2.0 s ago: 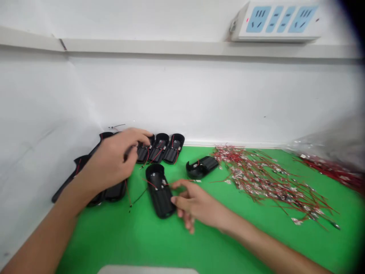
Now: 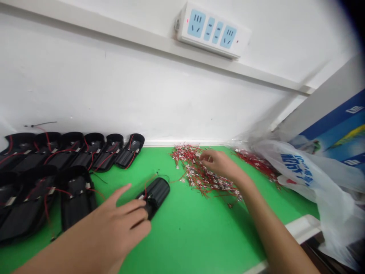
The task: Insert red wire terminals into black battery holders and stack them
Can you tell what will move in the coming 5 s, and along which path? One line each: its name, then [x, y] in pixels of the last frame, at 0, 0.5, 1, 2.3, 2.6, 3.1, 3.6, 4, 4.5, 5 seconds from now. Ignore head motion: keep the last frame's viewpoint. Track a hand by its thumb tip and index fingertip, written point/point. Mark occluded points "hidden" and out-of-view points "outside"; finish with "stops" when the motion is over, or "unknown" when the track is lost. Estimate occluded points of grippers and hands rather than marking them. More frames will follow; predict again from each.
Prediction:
black battery holder: [153, 198] [158, 212] [160, 211] [148, 210] [148, 210] [151, 209] [150, 202] [152, 200] [155, 201] [155, 203]
red wire with metal terminal: hidden hidden [198, 163] [167, 198] [171, 211] [180, 183] [175, 182] [172, 187] [171, 192] hidden
left hand: [125, 243]/[150, 237] [150, 255]/[149, 255] [153, 255]/[155, 254] [148, 212]/[155, 228] [149, 215]/[152, 232] [154, 234]/[159, 237] [139, 231]/[151, 225] [148, 220]/[151, 217] [149, 221]/[147, 221] [152, 226]/[146, 226]
right hand: [206, 162]/[201, 163] [204, 173]/[198, 175] [203, 167]/[199, 168] [151, 216]/[156, 212] [154, 215]/[157, 230] [167, 184]/[169, 197] [166, 190]/[167, 198] [163, 195]/[164, 204] [165, 199]/[169, 209] [165, 203]/[168, 214]

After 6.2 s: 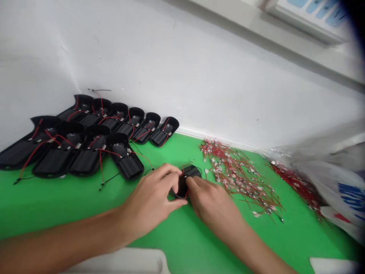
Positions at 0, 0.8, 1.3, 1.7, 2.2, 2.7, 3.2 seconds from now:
black battery holder: [186, 182] [185, 176] [185, 178] [188, 179] [186, 178] [185, 179] [169, 177]
red wire with metal terminal: [186, 193] [183, 186] [180, 184] [183, 184] [182, 183] [181, 183] hidden
left hand: [181, 200]/[174, 194] [175, 195]/[171, 192] [177, 194]/[170, 191] [175, 195]/[172, 194] [174, 195]/[171, 193] [176, 198]/[172, 194] [167, 212]/[193, 199]
right hand: [195, 191]/[187, 194] [191, 189]/[182, 176] [193, 194]/[183, 178] [199, 182]/[192, 177] [194, 187]/[186, 183] [193, 188]/[184, 183] [184, 178]/[179, 180]

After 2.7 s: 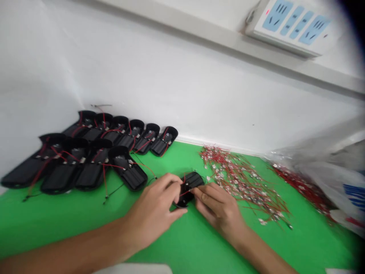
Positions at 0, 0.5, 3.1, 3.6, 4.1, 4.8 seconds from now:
black battery holder: [189, 188] [173, 188] [145, 165] stops
black battery holder: hidden hidden hidden hidden [203, 218] [192, 205]
left hand: [181, 209]/[177, 205] [172, 224]/[198, 209] [174, 196]/[180, 195] [191, 220]/[205, 224] [195, 234]/[191, 190] [178, 213]/[187, 188]
right hand: [197, 197]/[189, 192] [188, 187]/[183, 189] unknown

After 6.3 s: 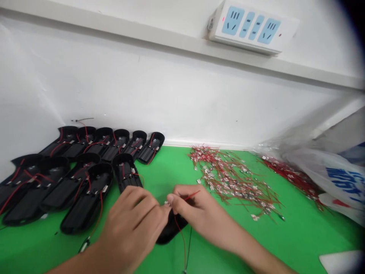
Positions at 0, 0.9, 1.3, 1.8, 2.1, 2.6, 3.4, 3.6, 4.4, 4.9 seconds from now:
black battery holder: [173, 223] [174, 205] [173, 204] [175, 205] [174, 204] [171, 195] [173, 191] [169, 191] [168, 191] [173, 192]
red wire with metal terminal: [186, 197] [193, 199] [189, 199] hidden hidden hidden [183, 193] [180, 198] [179, 187] [194, 179]
left hand: [163, 206]/[163, 222] [166, 222]/[172, 211] [167, 224]/[170, 210] [170, 230]/[172, 214] [172, 225]/[174, 212] [174, 213]/[167, 190] [171, 208]/[170, 188] [170, 205]/[172, 188] [163, 188]/[169, 193] [173, 215]/[170, 185]
right hand: [166, 197]/[181, 216] [187, 204]/[185, 209] [185, 204]/[185, 210] [183, 205]/[182, 216] [184, 204]/[184, 216] [184, 193]/[185, 199] [184, 193]/[186, 202] [177, 201]/[181, 210] [168, 188]/[171, 199] [185, 180]/[187, 189]

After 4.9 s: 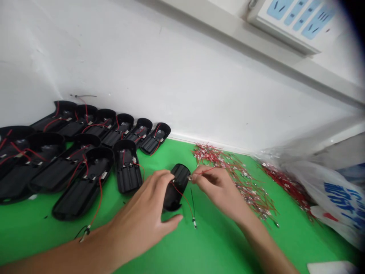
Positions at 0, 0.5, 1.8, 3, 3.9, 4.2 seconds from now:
black battery holder: [176, 186] [174, 183] [174, 183] [174, 181] stops
red wire with metal terminal: [200, 175] [190, 177] hidden [168, 187] stops
left hand: [173, 210]/[175, 178] [169, 198]/[174, 181] [173, 197]/[170, 183] [171, 195]/[166, 181] stops
right hand: [191, 175]/[191, 184] [185, 181]/[187, 191] [182, 187]/[180, 194] [178, 196]/[174, 190] [188, 191]/[177, 183] [187, 194]/[175, 182]

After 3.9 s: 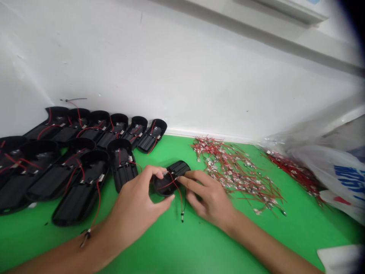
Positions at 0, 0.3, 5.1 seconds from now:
black battery holder: [171, 178] [169, 178] [136, 167]
left hand: [169, 193]/[160, 179] [169, 194]/[161, 179] outside/[185, 189]
right hand: [187, 188]/[175, 181] [187, 190]/[174, 179] outside/[199, 259]

